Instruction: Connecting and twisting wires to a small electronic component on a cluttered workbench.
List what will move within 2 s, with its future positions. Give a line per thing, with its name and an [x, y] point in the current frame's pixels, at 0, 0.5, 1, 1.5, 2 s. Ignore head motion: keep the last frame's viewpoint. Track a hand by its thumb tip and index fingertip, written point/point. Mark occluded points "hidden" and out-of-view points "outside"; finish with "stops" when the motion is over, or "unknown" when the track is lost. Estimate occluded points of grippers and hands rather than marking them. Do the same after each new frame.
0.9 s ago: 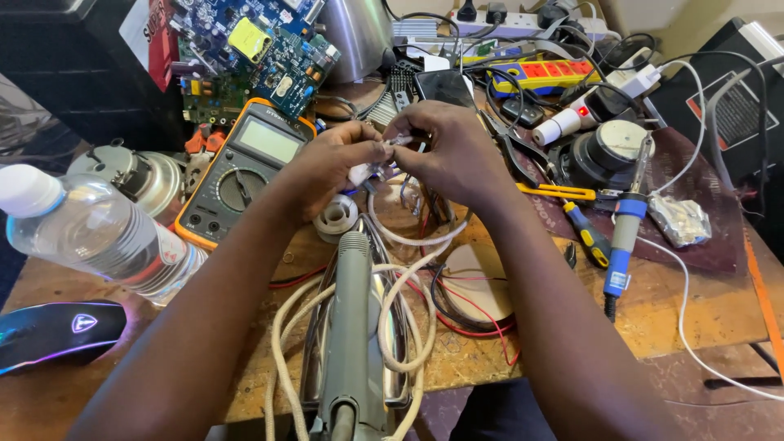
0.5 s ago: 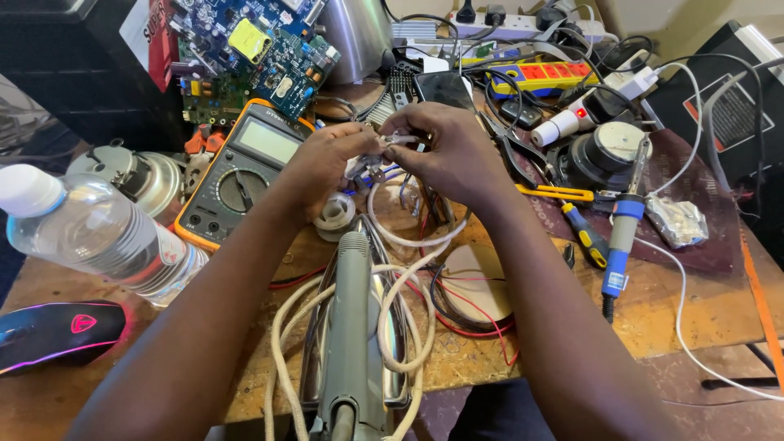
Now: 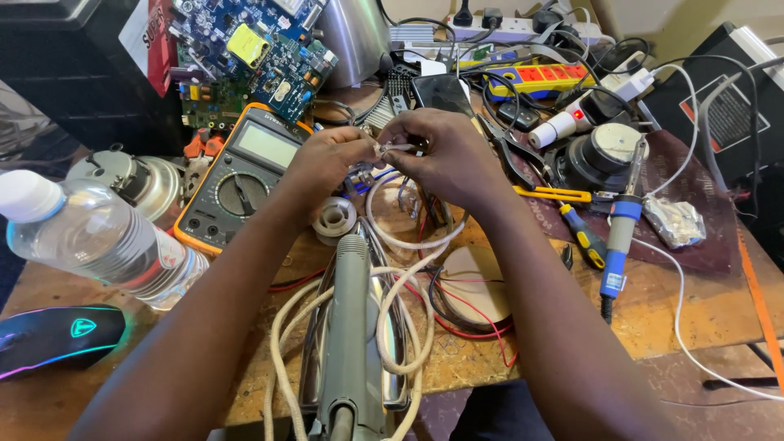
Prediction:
left hand: [378, 150]/[379, 151] [383, 167]/[381, 153] stops
right hand: [385, 156]/[381, 140] [390, 160]/[386, 143] [391, 158]/[390, 147] [394, 162]/[393, 148] [395, 164]/[390, 154]

